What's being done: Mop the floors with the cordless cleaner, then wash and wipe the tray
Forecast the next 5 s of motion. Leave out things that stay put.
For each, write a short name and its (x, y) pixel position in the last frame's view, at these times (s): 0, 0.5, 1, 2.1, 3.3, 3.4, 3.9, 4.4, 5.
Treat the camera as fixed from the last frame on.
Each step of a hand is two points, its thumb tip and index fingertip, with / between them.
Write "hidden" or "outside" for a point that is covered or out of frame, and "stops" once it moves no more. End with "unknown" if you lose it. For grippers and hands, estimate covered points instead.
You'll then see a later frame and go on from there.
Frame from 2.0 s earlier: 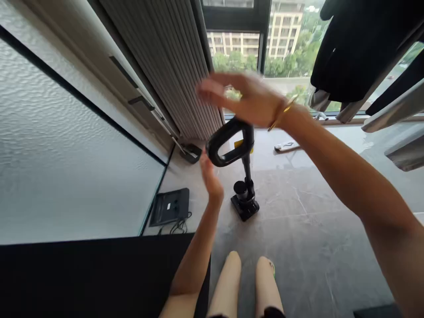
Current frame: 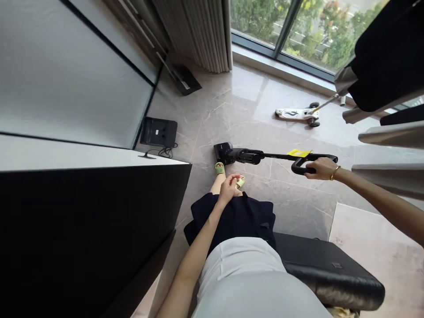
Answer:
black cordless floor cleaner: (257, 156) (248, 152) (264, 140) (301, 144) (292, 131) (292, 131) (292, 133) (291, 132) (294, 131)
left hand: (236, 178)/(239, 176) (225, 174)/(228, 172) (261, 169)/(261, 167) (334, 168)/(329, 166) (321, 140)/(317, 139) stops
right hand: (306, 173)/(311, 173) (301, 150)/(306, 151) (310, 124)/(319, 123) (323, 116)/(330, 116) (316, 103)/(323, 102) (316, 103)/(323, 102) (316, 104)/(323, 103) (315, 101)/(323, 102) (321, 108)/(326, 105)

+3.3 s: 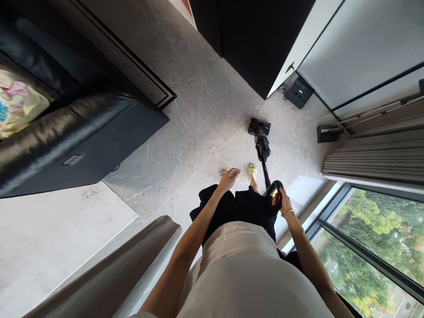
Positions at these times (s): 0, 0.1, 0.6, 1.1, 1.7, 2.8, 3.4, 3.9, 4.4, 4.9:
black cordless floor cleaner: (263, 150) (263, 151) (261, 150) (262, 150) (262, 150) (265, 152) (271, 155) (274, 141) (217, 131) (144, 130)
left hand: (239, 172)/(242, 172) (238, 173)/(240, 173) (239, 173)/(241, 173) (240, 172)/(243, 172) (240, 172)/(243, 172) (249, 178)/(252, 178) (251, 174)/(253, 175) (263, 159)/(267, 158) (230, 154)/(234, 151) (166, 138)/(171, 135)
right hand: (279, 187)/(277, 196) (279, 188)/(276, 197) (279, 187)/(276, 197) (282, 187)/(277, 197) (274, 187)/(273, 198) (267, 192)/(270, 200) (291, 209)/(291, 209) (333, 166)/(330, 166) (273, 132)/(272, 134) (198, 103)/(198, 104)

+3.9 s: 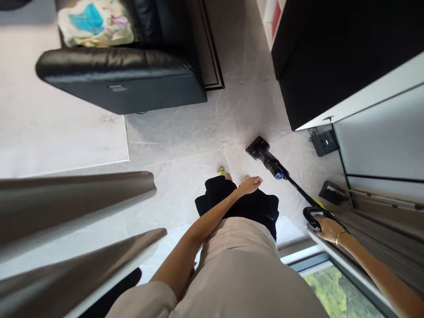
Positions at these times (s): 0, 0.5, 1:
black cordless floor cleaner: (279, 172) (236, 136) (184, 103)
left hand: (260, 182)/(263, 183) (236, 160)/(240, 160) (195, 118)/(200, 118)
right hand: (320, 228)/(317, 227) (282, 165)/(280, 166) (236, 107)/(235, 108)

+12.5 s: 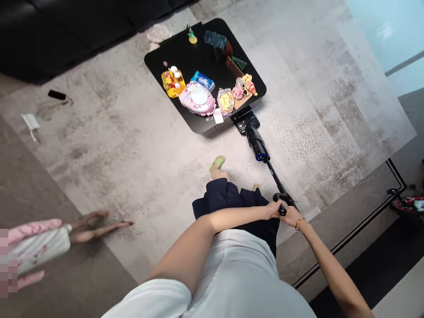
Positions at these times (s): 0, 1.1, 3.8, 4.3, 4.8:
black cordless floor cleaner: (261, 154) (246, 184) (149, 185) (188, 195) (124, 232)
left hand: (284, 202)/(285, 207) (290, 213)/(296, 220) (189, 215)/(194, 219) (240, 213)/(240, 219) (169, 226)/(171, 233)
right hand: (283, 215)/(283, 216) (298, 222)/(299, 223) (200, 230)/(198, 229) (251, 220)/(252, 221) (182, 233)/(186, 229)

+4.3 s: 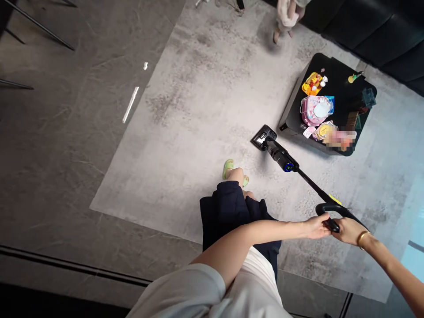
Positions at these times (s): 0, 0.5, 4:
black cordless floor cleaner: (288, 163) (243, 136) outside
left hand: (328, 216)/(333, 221) (281, 169)/(284, 175) outside
right hand: (333, 229)/(334, 231) (288, 183)/(290, 183) outside

